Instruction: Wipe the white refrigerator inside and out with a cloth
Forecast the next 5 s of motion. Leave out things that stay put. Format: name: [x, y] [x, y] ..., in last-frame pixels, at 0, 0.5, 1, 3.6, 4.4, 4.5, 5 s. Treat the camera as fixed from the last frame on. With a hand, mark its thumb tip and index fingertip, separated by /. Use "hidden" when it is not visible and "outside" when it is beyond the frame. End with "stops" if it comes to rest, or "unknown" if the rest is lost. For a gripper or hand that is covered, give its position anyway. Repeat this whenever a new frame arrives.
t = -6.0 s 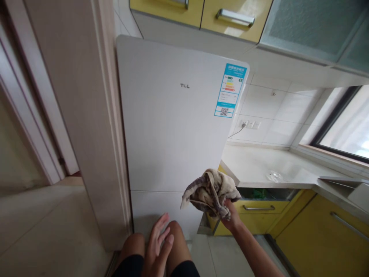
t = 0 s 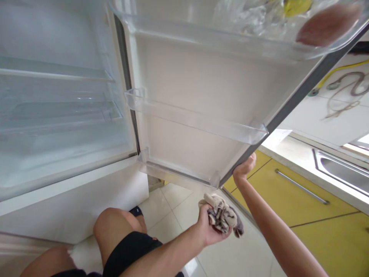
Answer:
beige and brown patterned cloth: [222, 215] [235, 196] [204, 210] hidden hidden [181, 140] [219, 160]
white upper refrigerator door: [208, 86] [212, 86] [211, 86] [195, 78] [201, 74] [201, 76] [206, 75]
left hand: [215, 207]/[223, 206] [225, 190]/[231, 188] [192, 199]/[193, 200] unknown
right hand: [251, 154]/[245, 155] [250, 153]/[245, 153] [250, 151]/[245, 153] [256, 162]/[248, 165] stops

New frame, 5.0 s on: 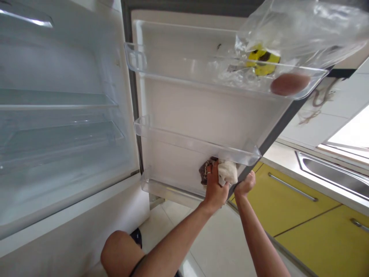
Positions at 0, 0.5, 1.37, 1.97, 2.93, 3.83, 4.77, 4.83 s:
beige and brown patterned cloth: [220, 172] [213, 181] [150, 173] [157, 196] [275, 171] [128, 142] [247, 165] [258, 167]
white upper refrigerator door: [208, 112] [206, 112] [205, 121] [205, 121] [210, 121] [215, 120] [200, 119] [201, 119]
left hand: [225, 181]/[218, 161] [214, 192]/[217, 176] [149, 180]/[140, 170] [160, 208]/[158, 193] [175, 193]/[177, 190] [175, 192]/[177, 190] [177, 189]/[179, 185] [177, 189]/[179, 185]
right hand: [251, 171]/[246, 176] [250, 170]/[244, 174] [247, 169]/[248, 173] [155, 218]/[154, 181] [242, 168]/[285, 164] [119, 157]/[112, 152] [236, 176]/[230, 173] [245, 176]/[241, 172]

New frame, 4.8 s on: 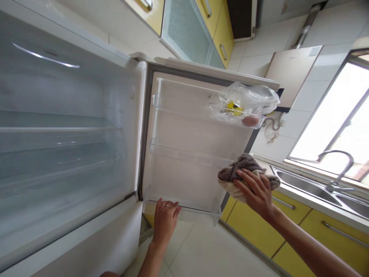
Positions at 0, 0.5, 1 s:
beige and brown patterned cloth: [246, 175] [234, 159] [163, 140]
right hand: [238, 184]/[235, 181] [234, 159]/[231, 148] [160, 138]/[162, 138]

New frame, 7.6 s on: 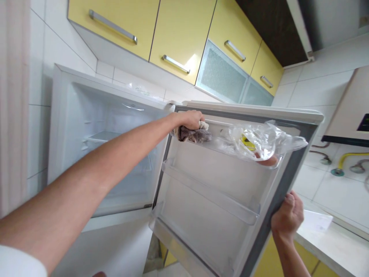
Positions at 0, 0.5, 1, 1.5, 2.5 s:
beige and brown patterned cloth: [192, 132] [169, 119] [122, 147] [55, 188] hidden
white upper refrigerator door: [222, 185] [214, 181] [200, 174] stops
left hand: [193, 128]/[201, 128] [153, 109]/[157, 99] unknown

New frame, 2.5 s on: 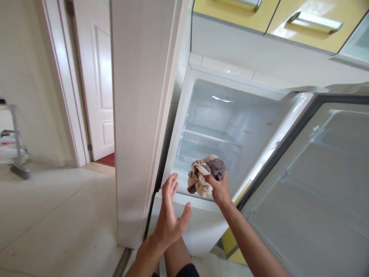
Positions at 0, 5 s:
left hand: [186, 201]/[171, 176] [173, 153]/[164, 158]

